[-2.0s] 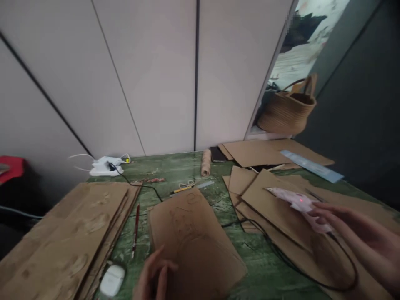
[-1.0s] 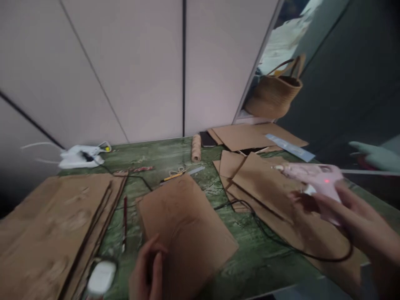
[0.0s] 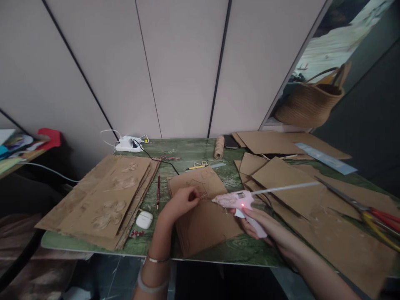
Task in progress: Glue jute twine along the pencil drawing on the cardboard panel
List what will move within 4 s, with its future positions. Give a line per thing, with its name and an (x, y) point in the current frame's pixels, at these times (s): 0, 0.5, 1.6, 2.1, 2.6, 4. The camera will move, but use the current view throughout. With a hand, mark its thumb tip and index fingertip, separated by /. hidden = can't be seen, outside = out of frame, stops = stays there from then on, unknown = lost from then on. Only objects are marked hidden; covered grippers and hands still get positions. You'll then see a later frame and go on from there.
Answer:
pink hot glue gun: (241, 202) (222, 200) (225, 198) (225, 199) (233, 201) (257, 213)
right hand: (240, 206)/(233, 215) (224, 203)/(222, 215) (225, 206)/(235, 217) (224, 208)/(232, 216) (232, 209)/(241, 220) (255, 221)/(268, 232)

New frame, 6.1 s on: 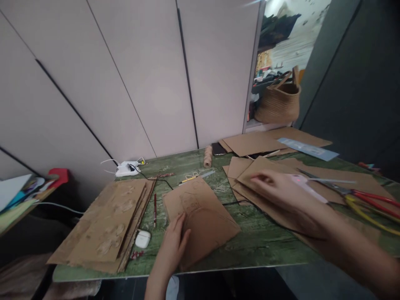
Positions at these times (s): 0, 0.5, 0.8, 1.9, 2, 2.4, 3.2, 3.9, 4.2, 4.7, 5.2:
cardboard panel with pencil drawing: (199, 222) (201, 224) (205, 229) (222, 212) stops
spool of jute twine: (208, 156) (208, 156) (208, 156) (208, 151) (209, 151) (203, 149) (221, 187) (166, 164) (174, 163) (206, 164) (209, 174)
strand of jute twine: (200, 209) (201, 210) (204, 217) hidden hidden hidden (257, 179) (274, 153) (255, 157) (237, 157) (255, 163)
left hand: (186, 230)/(187, 214) (185, 234)/(185, 219) (189, 235)/(194, 225) (217, 153)/(213, 151) (218, 152)/(213, 150) (204, 146)/(206, 149) (210, 196)/(211, 176) (168, 173)/(162, 167) (175, 172)/(169, 164) (201, 175)/(199, 164) (198, 182)/(199, 171)
right hand: (253, 178)/(251, 178) (211, 205)/(210, 208) (218, 212)/(218, 215) (241, 230)/(230, 220) unknown

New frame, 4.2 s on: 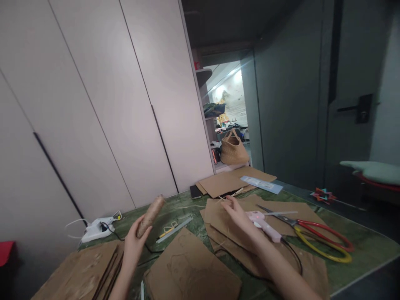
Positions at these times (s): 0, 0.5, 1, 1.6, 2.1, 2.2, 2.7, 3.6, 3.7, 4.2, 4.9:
cardboard panel with pencil drawing: (191, 270) (191, 270) (191, 270) (191, 270) (191, 270) (191, 270) outside (189, 298) stops
spool of jute twine: (151, 215) (178, 214) (180, 224) (160, 204) (174, 206) (175, 209) (172, 213) stops
strand of jute twine: (219, 202) (198, 205) (213, 208) (218, 199) (230, 206) (229, 206) (205, 243) (204, 274) (205, 274) (204, 274) (200, 275)
left hand: (151, 226)/(146, 217) (173, 226)/(171, 214) (171, 236)/(172, 222) (159, 211)/(156, 207) (173, 211)/(170, 207) (174, 215)/(171, 211) (176, 241)/(177, 229) outside/(194, 293) outside/(193, 294) outside/(193, 298) outside/(194, 285)
right hand: (220, 200)/(222, 195) (197, 203)/(197, 212) (219, 187)/(224, 201) (224, 187)/(225, 192) (234, 209)/(234, 210) (232, 207)/(230, 205) (209, 243)/(205, 245) (210, 275)/(211, 279) (210, 275)/(211, 280) (211, 275)/(211, 278) (205, 273)/(208, 276)

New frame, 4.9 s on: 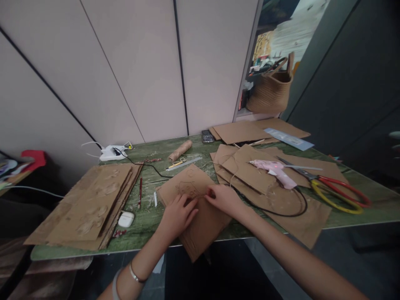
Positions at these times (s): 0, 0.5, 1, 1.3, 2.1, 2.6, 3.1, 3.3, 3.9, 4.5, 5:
strand of jute twine: (202, 196) (201, 195) (211, 195) (212, 196) (218, 195) (229, 199) (230, 200) (230, 200) (238, 199) (245, 185) (236, 198)
left hand: (195, 210)/(197, 201) (196, 209)/(197, 200) (200, 207)/(203, 197) (207, 209)/(208, 197) (212, 207)/(209, 195) (223, 213)/(217, 197) (228, 217)/(219, 195) (230, 219)/(221, 197) (238, 216)/(230, 201) (232, 196)/(235, 198) (225, 206)/(231, 202)
right hand: (207, 195)/(209, 197) (202, 195)/(206, 197) (219, 195)/(217, 197) (218, 196)/(218, 199) (224, 197)/(224, 197) (235, 199)/(234, 203) (235, 201)/(235, 204) (235, 201)/(235, 204) (245, 201)/(243, 202) (264, 177)/(259, 175) (241, 201)/(240, 204)

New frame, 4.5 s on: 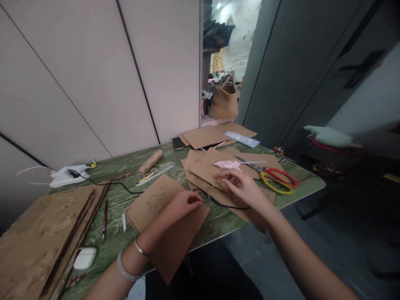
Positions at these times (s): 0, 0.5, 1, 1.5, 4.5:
cardboard panel with pencil drawing: (168, 223) (168, 223) (168, 223) (168, 223) (158, 221)
red and yellow handled scissors: (262, 171) (262, 171) (262, 171) (262, 171) (230, 207)
strand of jute twine: (210, 190) (205, 204) (208, 208) (208, 207) (208, 233)
left hand: (201, 203)/(204, 204) (196, 214)/(202, 208) (199, 223)/(202, 209) (199, 220)/(202, 211) (203, 247)/(204, 236)
right hand: (223, 179)/(219, 178) (210, 205)/(209, 208) (213, 209)/(215, 214) (212, 207)/(213, 212) (223, 180)/(233, 178)

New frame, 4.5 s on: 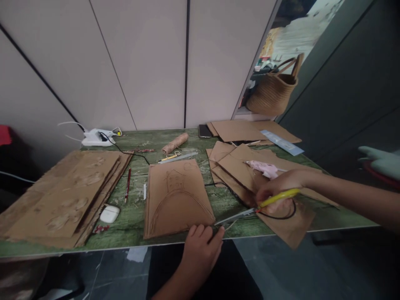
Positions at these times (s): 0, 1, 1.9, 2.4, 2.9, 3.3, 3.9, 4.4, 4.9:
red and yellow handled scissors: (256, 209) hidden hidden hidden (318, 186) stops
strand of jute twine: (228, 227) (228, 228) (224, 208) (210, 204) (214, 205) (233, 213) (190, 217) (217, 160) (156, 226)
left hand: (220, 238)/(224, 228) (211, 243)/(222, 229) (207, 211)/(209, 215) (197, 205)/(195, 210) (203, 207)/(199, 213) (218, 246)/(212, 254) unknown

